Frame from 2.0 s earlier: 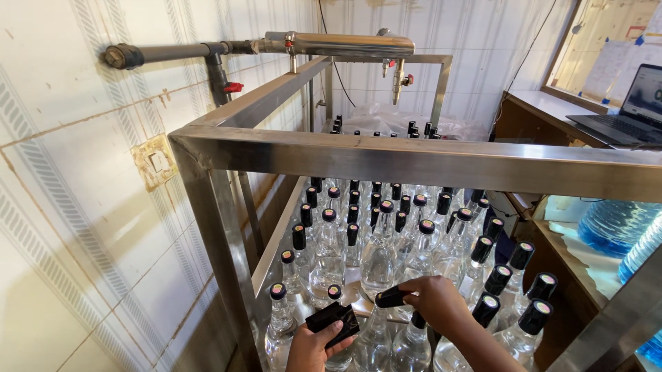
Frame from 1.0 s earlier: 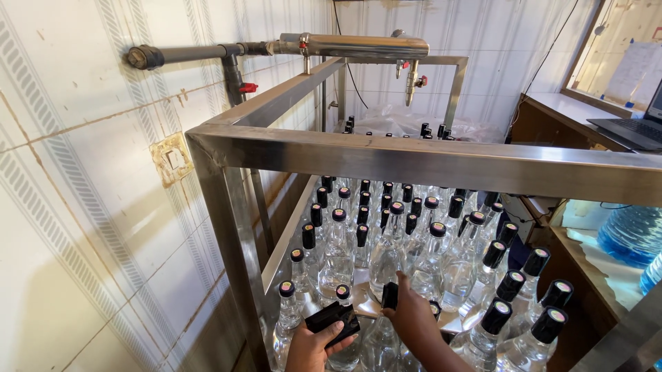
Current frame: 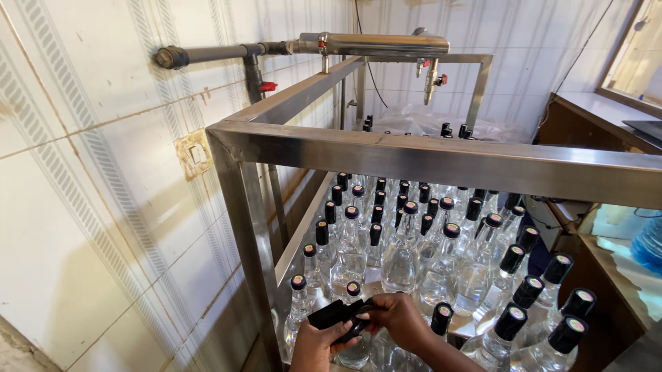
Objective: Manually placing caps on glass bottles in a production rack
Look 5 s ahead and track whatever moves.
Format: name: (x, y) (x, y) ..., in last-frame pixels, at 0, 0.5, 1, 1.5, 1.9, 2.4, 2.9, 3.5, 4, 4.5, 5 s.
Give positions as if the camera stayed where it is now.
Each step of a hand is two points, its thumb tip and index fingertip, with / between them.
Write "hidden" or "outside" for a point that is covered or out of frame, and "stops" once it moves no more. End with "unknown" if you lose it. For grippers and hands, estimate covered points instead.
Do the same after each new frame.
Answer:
stack of flat black cap sleeves: (333, 319) (333, 325) (329, 333) (327, 327) (354, 334) (355, 327) (355, 335) (355, 342) (318, 326) (299, 320) (289, 320)
black bottle cap sleeve: (359, 308) (366, 315) (365, 321) (366, 325) (367, 286) (349, 282) (357, 288) (354, 298) (345, 291) stops
black bottle cap sleeve: hidden hidden hidden hidden hidden hidden hidden hidden (336, 313) (322, 304) (314, 308)
left hand: (351, 317)/(352, 307) (347, 326)/(346, 321) (345, 331)/(340, 323) (343, 327)/(340, 318) (358, 339)/(361, 325) (358, 329)/(362, 314) (357, 338)/(363, 327) (356, 345)/(365, 333) (335, 321)/(341, 317) (313, 318)/(311, 310) (304, 318)/(302, 306)
right hand: (360, 315)/(358, 317) (366, 319)/(373, 313) (367, 323)/(372, 317) (388, 329)/(367, 320) (378, 287)/(376, 279) (356, 269)/(362, 260) (358, 317)/(367, 269) (355, 321)/(364, 293) (339, 316)/(347, 314) (324, 309)/(332, 300) (325, 308)/(316, 305)

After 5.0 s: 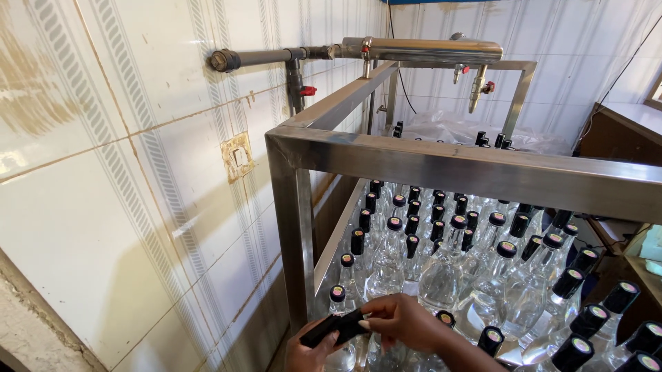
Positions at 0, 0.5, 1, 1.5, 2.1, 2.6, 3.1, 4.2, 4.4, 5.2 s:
stack of flat black cap sleeves: (322, 332) (331, 341) (327, 339) (325, 339) (313, 330) (335, 326) (330, 325) (302, 317) (302, 317) (307, 320)
black bottle cap sleeve: (352, 323) (347, 290) (333, 288) (339, 286) (337, 300) stops
black bottle cap sleeve: hidden hidden hidden hidden hidden (357, 321) (354, 318) (346, 253) (349, 250) (348, 255)
left hand: (338, 332)/(335, 318) (336, 342)/(341, 329) (331, 340)/(339, 325) (333, 341)/(336, 323) (328, 323)/(326, 332) (345, 327)/(344, 319) (345, 323)/(344, 314) (308, 314)/(310, 308) (309, 312)/(313, 310) (313, 316)/(315, 310)
right hand: (364, 324)/(354, 320) (362, 283)/(354, 273) (332, 275)/(336, 279) (333, 301)/(353, 243) (348, 311)/(353, 294) (360, 316)/(356, 316) (357, 326)/(355, 321) (340, 235)/(345, 237) (339, 249)/(347, 229) (341, 269)/(356, 246)

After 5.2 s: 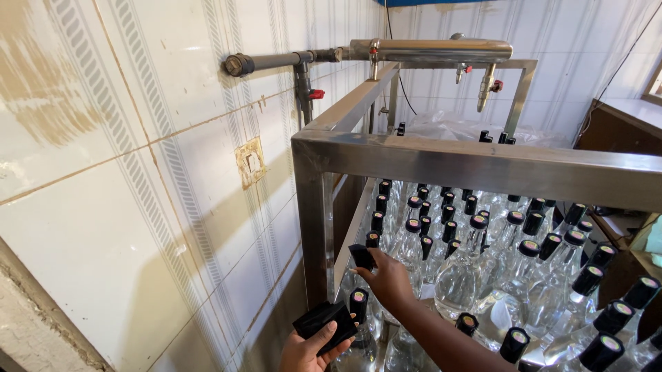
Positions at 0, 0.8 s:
right hand: (356, 272)/(369, 248) (360, 280)/(367, 265)

